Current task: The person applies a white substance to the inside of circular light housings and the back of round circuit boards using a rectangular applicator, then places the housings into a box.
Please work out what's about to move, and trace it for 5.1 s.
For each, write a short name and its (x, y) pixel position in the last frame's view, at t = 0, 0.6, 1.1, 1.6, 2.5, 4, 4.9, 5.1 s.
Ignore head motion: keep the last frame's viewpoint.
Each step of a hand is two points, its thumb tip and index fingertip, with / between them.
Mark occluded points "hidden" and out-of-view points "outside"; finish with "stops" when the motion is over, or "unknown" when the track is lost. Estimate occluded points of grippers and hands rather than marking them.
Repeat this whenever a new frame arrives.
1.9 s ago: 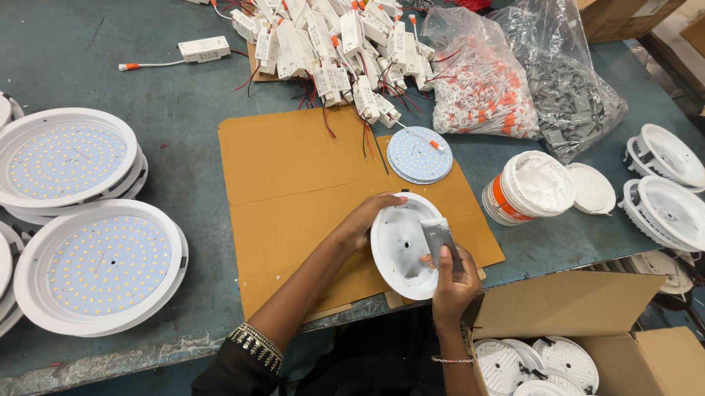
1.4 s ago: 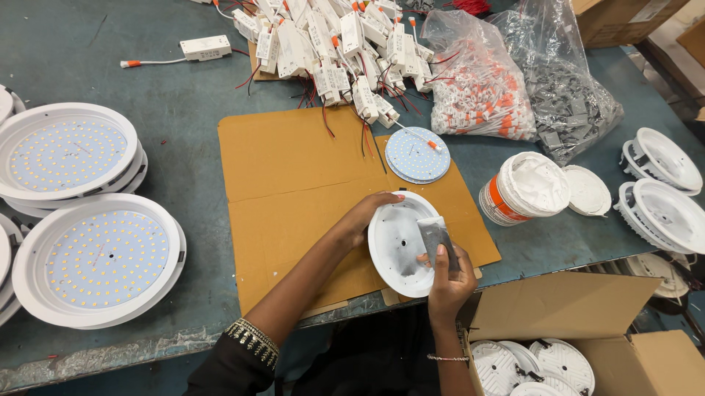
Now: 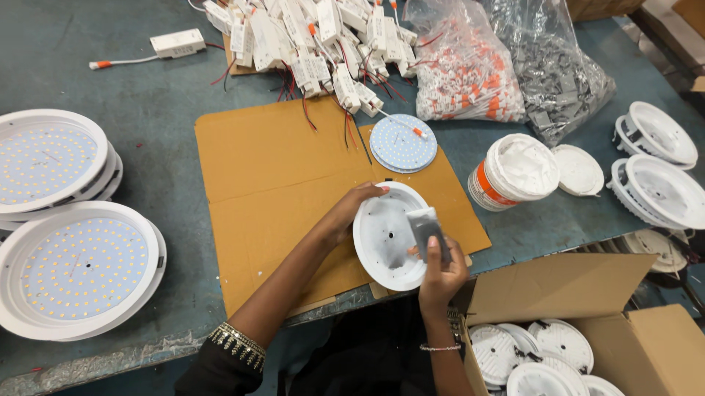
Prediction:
rectangular metal applicator: (427, 233) (457, 239) (461, 237) (460, 233) (434, 216) (408, 217) (426, 216) (400, 214)
left hand: (384, 190)/(390, 194) (369, 197)/(384, 189) (374, 178)/(388, 189) (371, 175)/(383, 185) (369, 177)/(383, 188) (379, 174)/(395, 185) stops
right hand: (434, 241)/(431, 236) (470, 250)/(461, 237) (466, 249)/(470, 228) (455, 243)/(466, 225) (436, 227)/(437, 210) (416, 229)/(418, 211) (429, 225)/(430, 213) (406, 224)/(406, 212)

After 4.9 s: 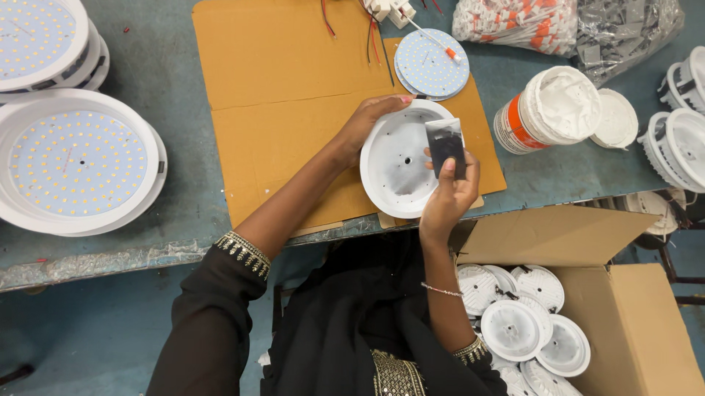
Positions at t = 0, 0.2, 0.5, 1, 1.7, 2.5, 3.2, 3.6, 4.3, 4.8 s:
rectangular metal applicator: (446, 147) (419, 142) (445, 146) (432, 157) (444, 151) (432, 157) (415, 150) (472, 181) (419, 158) (445, 174)
left hand: (405, 99)/(421, 106) (406, 99)/(420, 109) (411, 99)/(426, 107) (406, 98)/(427, 106) (409, 98)/(431, 107) (411, 100)/(429, 103) (410, 104)/(431, 109) (397, 99)/(419, 109) (393, 102)/(411, 115) (388, 103)/(408, 115)
right hand: (449, 157)/(451, 145) (425, 153)/(425, 141) (447, 155)/(450, 142) (437, 168)/(441, 154) (448, 163)/(450, 150) (436, 167)/(437, 155) (424, 165)/(426, 151) (476, 193)/(482, 175) (425, 183)/(412, 160) (461, 179)/(451, 164)

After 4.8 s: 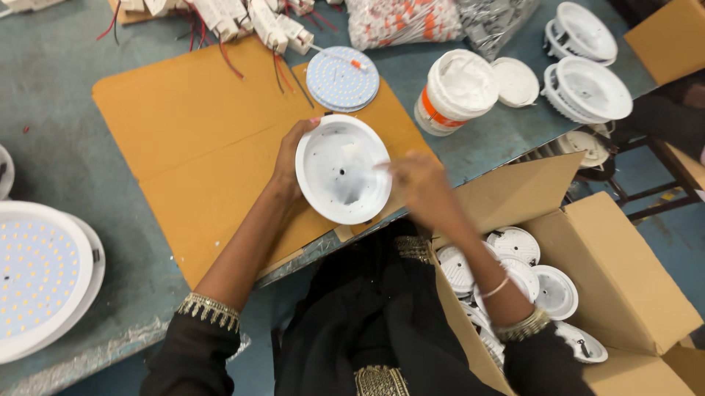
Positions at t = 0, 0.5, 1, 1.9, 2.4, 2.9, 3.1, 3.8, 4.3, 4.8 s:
white round light housing: (343, 169) (345, 173) (331, 151) (333, 153) stops
rectangular metal applicator: (386, 168) (465, 82) (471, 77) (466, 69) (464, 72) (470, 64) (473, 62) (500, 51) (361, 131) (347, 150)
left hand: (314, 120)/(337, 125) (314, 122)/(334, 115) (288, 106)/(313, 100) (297, 108)/(317, 98) (295, 109)/(319, 99) (294, 108)/(316, 98) (293, 108)/(313, 99) (295, 109)/(314, 99) (296, 107)/(314, 99) (307, 109)/(316, 101)
right hand: (401, 169)/(387, 158) (472, 80)/(468, 72) (472, 77)/(465, 69) (460, 65)/(460, 58) (459, 65)/(463, 56) (465, 55)/(470, 51) (473, 55)/(481, 48) (506, 54)/(499, 36) (366, 149)/(366, 124) (358, 184)/(346, 163)

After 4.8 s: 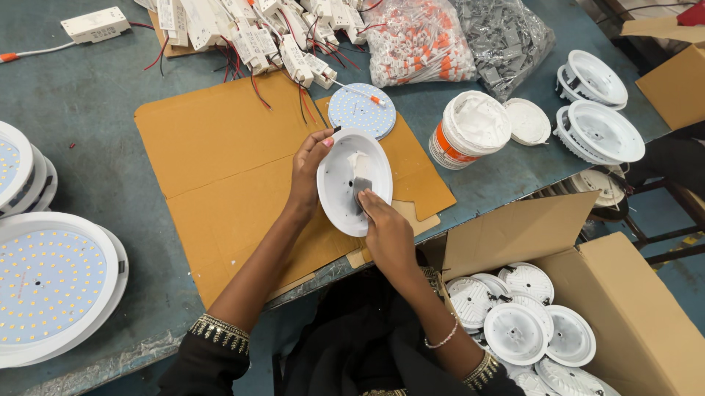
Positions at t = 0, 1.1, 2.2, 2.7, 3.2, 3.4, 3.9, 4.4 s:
rectangular metal applicator: (362, 181) (376, 165) (394, 189) (368, 226) (378, 178) (375, 214) (371, 196) (375, 186)
left hand: (327, 142)/(336, 135) (352, 158)/(359, 132) (343, 150)/(353, 132) (349, 161)/(355, 137) (343, 157)/(352, 137) (345, 157)/(355, 137) (339, 152)/(350, 138) (339, 152)/(351, 138)
right hand: (371, 215)/(360, 194) (366, 175)/(368, 156) (404, 205)/(388, 185) (362, 232)/(363, 216) (384, 189)/(381, 172) (374, 226)/(371, 210) (378, 209)/(370, 190) (376, 192)/(366, 176)

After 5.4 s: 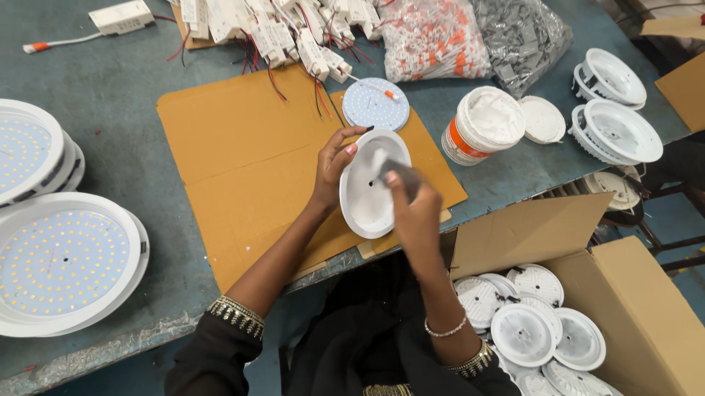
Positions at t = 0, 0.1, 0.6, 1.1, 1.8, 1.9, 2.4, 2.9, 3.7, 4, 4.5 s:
rectangular metal applicator: (398, 175) (406, 162) (395, 186) (362, 181) (365, 216) (371, 222) (391, 188) (452, 164) (453, 166) (452, 164) (448, 163)
left hand: (352, 148)/(365, 131) (352, 147)/(365, 131) (350, 146)/(361, 131) (350, 151)/(362, 133) (353, 148)/(366, 132) (354, 145)/(366, 130) (352, 137)/(364, 127) (320, 125)/(324, 131) (407, 117)/(383, 96) (427, 120)/(384, 65) (414, 121)/(372, 61)
right hand: (390, 178)/(389, 172) (400, 166)/(400, 155) (394, 190)/(392, 176) (363, 187)/(363, 173) (375, 224)/(357, 200) (391, 229)/(366, 209) (398, 200)/(391, 185) (451, 169)/(452, 159) stops

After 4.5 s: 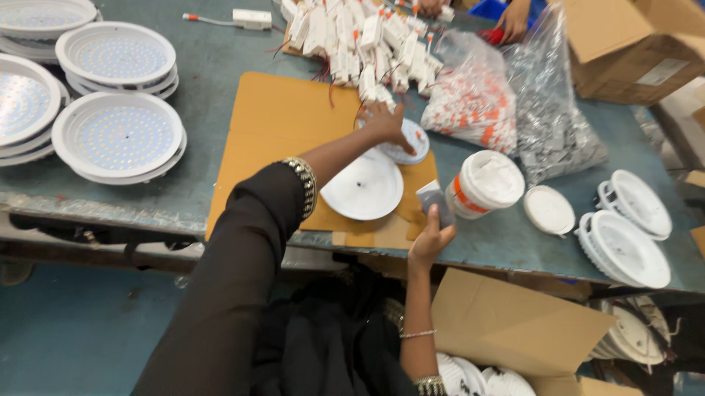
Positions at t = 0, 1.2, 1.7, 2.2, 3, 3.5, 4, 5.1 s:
rectangular metal applicator: (435, 205) (518, 152) (487, 181) (508, 165) (433, 181) (367, 209) (369, 220) (409, 234)
round LED circuit board: (397, 140) (276, 191) (268, 193) (273, 194) (403, 206) (384, 208) (381, 232) (379, 233)
left hand: (418, 159)/(403, 102) (225, 171)/(289, 163) (217, 173)/(278, 160) (223, 176)/(284, 161) (366, 179)/(412, 184) (345, 184)/(391, 192) (359, 196)/(390, 212) (349, 196)/(391, 211)
right hand: (435, 207)/(437, 200) (514, 155)/(520, 148) (483, 188)/(482, 180) (506, 166)/(506, 160) (440, 191)/(438, 178) (378, 247)/(370, 216) (387, 228)/(381, 208) (412, 241)/(405, 223)

